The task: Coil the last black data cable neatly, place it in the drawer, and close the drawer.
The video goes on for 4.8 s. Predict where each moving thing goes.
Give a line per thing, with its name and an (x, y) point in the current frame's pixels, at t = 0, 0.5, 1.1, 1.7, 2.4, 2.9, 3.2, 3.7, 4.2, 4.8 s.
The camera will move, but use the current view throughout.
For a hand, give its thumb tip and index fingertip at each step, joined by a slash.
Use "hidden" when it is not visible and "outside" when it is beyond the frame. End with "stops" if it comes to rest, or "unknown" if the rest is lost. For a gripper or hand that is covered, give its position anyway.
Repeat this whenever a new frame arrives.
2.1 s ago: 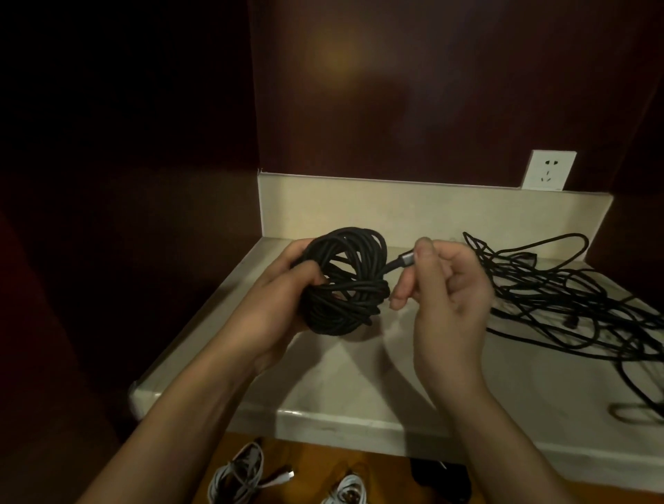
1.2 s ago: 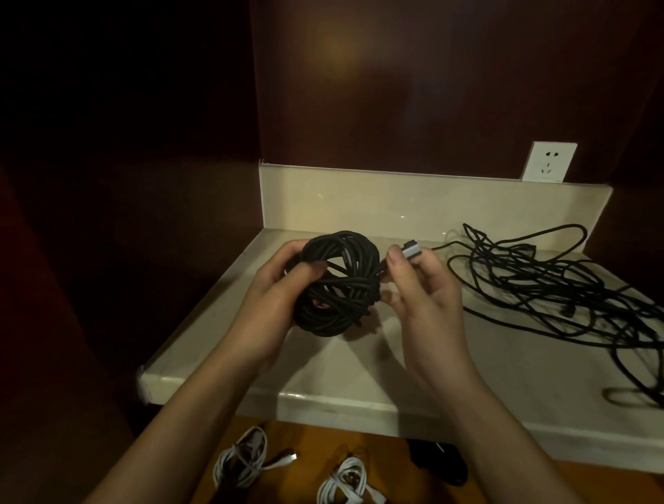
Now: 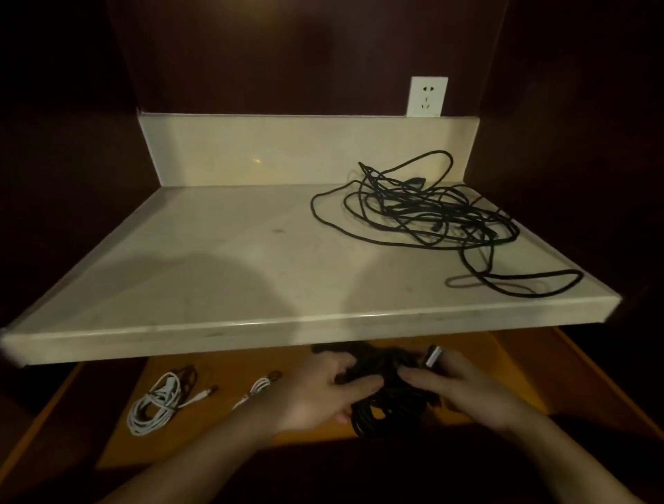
bundled black data cable: (390, 393) (416, 378) (414, 358) stops
long black data cable: (428, 213) (428, 213) (428, 213) (428, 213) (427, 218) (425, 221) (417, 221) (405, 219) (404, 227) (376, 212)
left hand: (384, 383)/(375, 372) (411, 390)/(401, 374) (477, 335)/(472, 323) (500, 283)/(512, 271) (413, 285)/(443, 276) (424, 260)/(431, 248) (408, 232)/(422, 228) (420, 244)/(424, 234) (366, 193)/(386, 199) (367, 155)/(379, 169)
right hand: (399, 371)/(389, 365) (412, 359)/(412, 355) (457, 340)/(447, 337) (522, 231)/(530, 239) (434, 262)/(435, 271) (417, 282)/(426, 285) (408, 273)/(401, 284) (403, 206)/(407, 216) (412, 236)/(400, 236) (418, 125)/(405, 134)

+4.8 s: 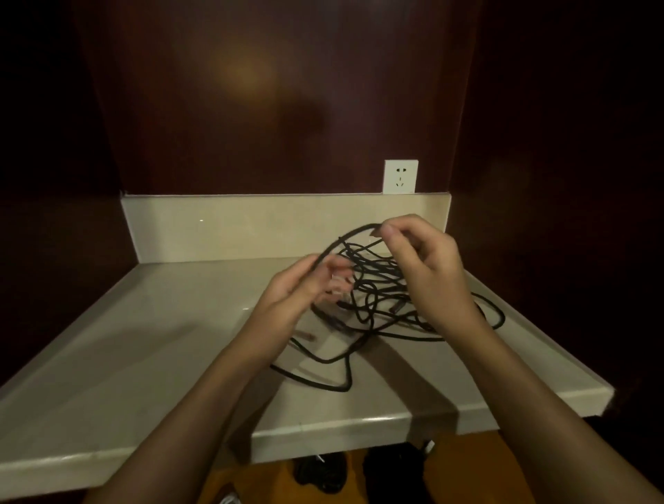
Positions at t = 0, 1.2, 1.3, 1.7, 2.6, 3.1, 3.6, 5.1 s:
long black data cable: (355, 296) (357, 303) (362, 299) (372, 309) (355, 285) (319, 270) (277, 277) (359, 292)
left hand: (335, 263)/(351, 269) (335, 224)/(336, 224) (342, 220)/(333, 200) (378, 230)/(392, 231) (387, 254)/(408, 247) (309, 231)/(354, 215) (223, 227)/(247, 210) (377, 220)/(399, 247)
right hand: (385, 230)/(374, 237) (365, 348)/(361, 342) (364, 365)/(358, 355) (381, 324)/(374, 332) (415, 236)/(399, 242) (381, 257)/(370, 268) (329, 329)/(330, 334) (400, 242)/(382, 237)

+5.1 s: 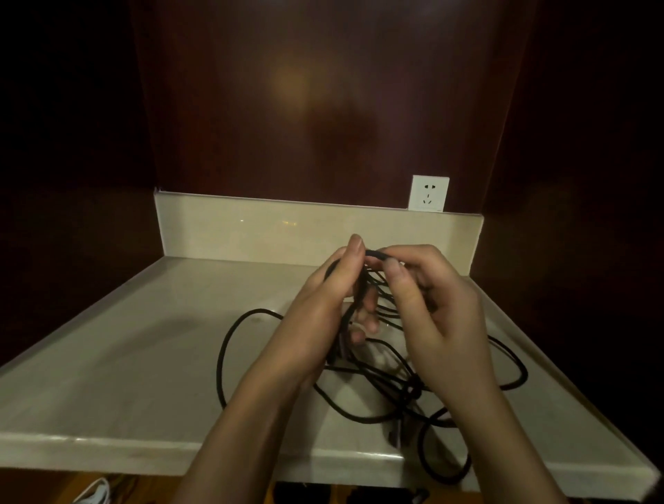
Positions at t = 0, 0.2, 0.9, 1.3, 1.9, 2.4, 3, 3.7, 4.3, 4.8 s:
long black data cable: (352, 312) (349, 309) (364, 301) (302, 273) (341, 282) (357, 339) (350, 305) (243, 265) (345, 324) (323, 335)
left hand: (367, 236)/(397, 268) (391, 276)/(388, 295) (385, 289)/(414, 253) (298, 240)/(332, 215) (357, 263)/(359, 265) (381, 367)/(390, 370) (370, 291)/(400, 284) (208, 224)/(242, 226) (394, 311)/(397, 348) (363, 334)/(375, 346)
right hand: (391, 263)/(373, 255) (388, 261)/(370, 256) (406, 252)/(410, 249) (359, 296)/(353, 314) (339, 341)/(333, 336) (352, 328)/(374, 308) (405, 259)/(400, 259) (307, 344)/(306, 369) (349, 325)/(370, 311) (359, 312)/(364, 292)

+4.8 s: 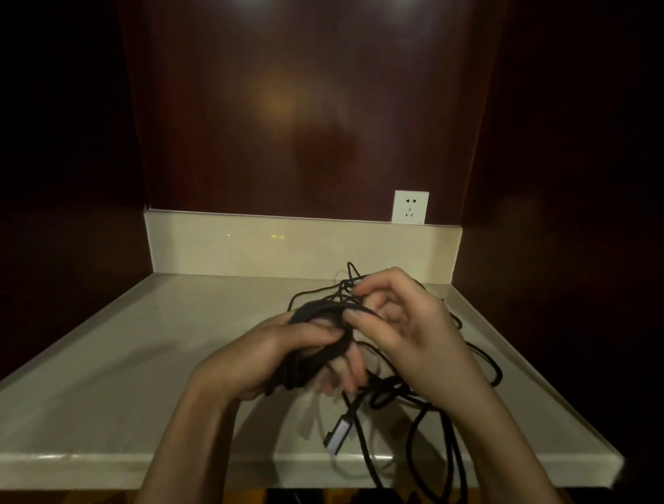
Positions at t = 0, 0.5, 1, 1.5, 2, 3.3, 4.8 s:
long black data cable: (314, 341) (329, 316) (270, 291) (306, 300) (345, 357) (239, 272) (306, 266)
left hand: (350, 339)/(362, 350) (343, 287)/(381, 270) (274, 253)/(285, 246) (335, 279)/(321, 284) (372, 393)/(371, 383) (243, 245)/(259, 221) (327, 249)/(316, 235)
right hand: (346, 319)/(350, 301) (361, 313)/(352, 307) (304, 360)/(298, 366) (312, 357)/(309, 356) (335, 364)/(365, 339) (375, 289)/(389, 309) (341, 338)/(321, 329)

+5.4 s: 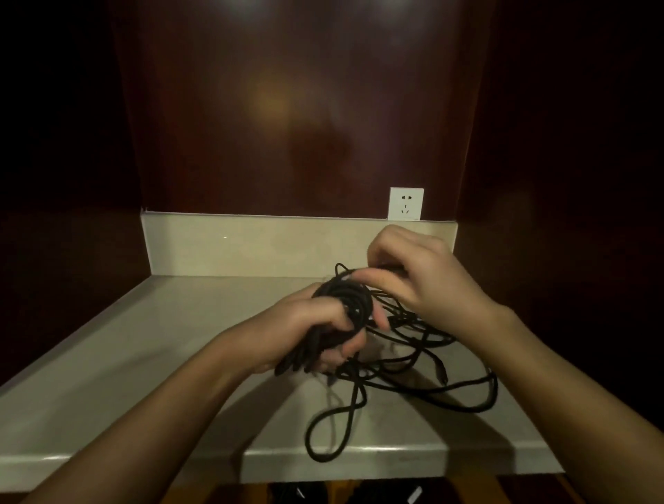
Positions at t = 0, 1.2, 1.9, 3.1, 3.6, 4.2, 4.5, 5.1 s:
long black data cable: (332, 320) (277, 218) (275, 208) (310, 320) (334, 329) (315, 287) (317, 281) (323, 258)
left hand: (356, 325)/(383, 332) (261, 193)/(273, 184) (287, 190)/(275, 179) (333, 259)/(335, 308) (371, 338)/(377, 332) (324, 286)/(360, 275) (321, 274)/(351, 263) (325, 244)/(340, 242)
right hand: (350, 272)/(374, 264) (326, 313)/(312, 310) (382, 304)/(385, 299) (353, 360)/(379, 337) (347, 283)/(370, 297) (367, 296)/(357, 277) (406, 273)/(378, 282) (350, 316)/(362, 251)

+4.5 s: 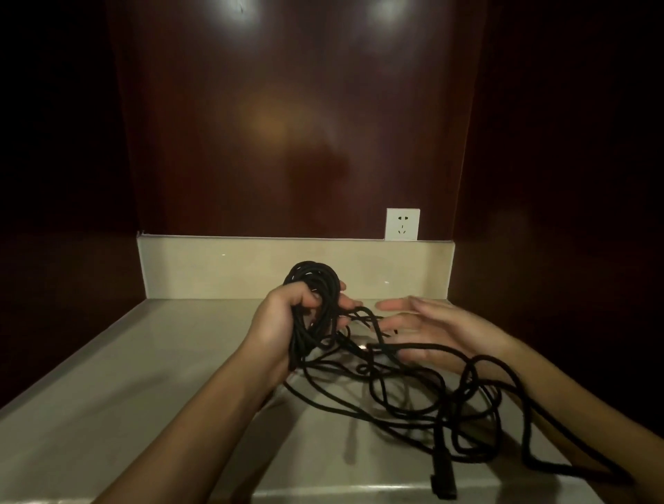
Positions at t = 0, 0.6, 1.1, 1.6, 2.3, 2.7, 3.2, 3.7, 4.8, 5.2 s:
long black data cable: (313, 309) (320, 285) (322, 274) (307, 232) (296, 246) (268, 218) (267, 219) (278, 206) (322, 250) (329, 273)
left hand: (318, 302)/(349, 290) (322, 270)/(337, 268) (326, 252)/(339, 238) (311, 218)/(315, 207) (299, 230)/(306, 218) (271, 197)/(279, 184) (268, 204)/(273, 188) (293, 181)/(287, 182) (320, 196)/(337, 220) (331, 206)/(337, 250)
right hand: (404, 300)/(376, 308) (348, 344)/(360, 277) (360, 280)/(359, 312) (370, 303)/(367, 282) (393, 262)/(380, 243) (365, 300)/(357, 319) (361, 274)/(346, 269) (328, 305)/(309, 314) (317, 303)/(316, 294) (320, 311)/(331, 288)

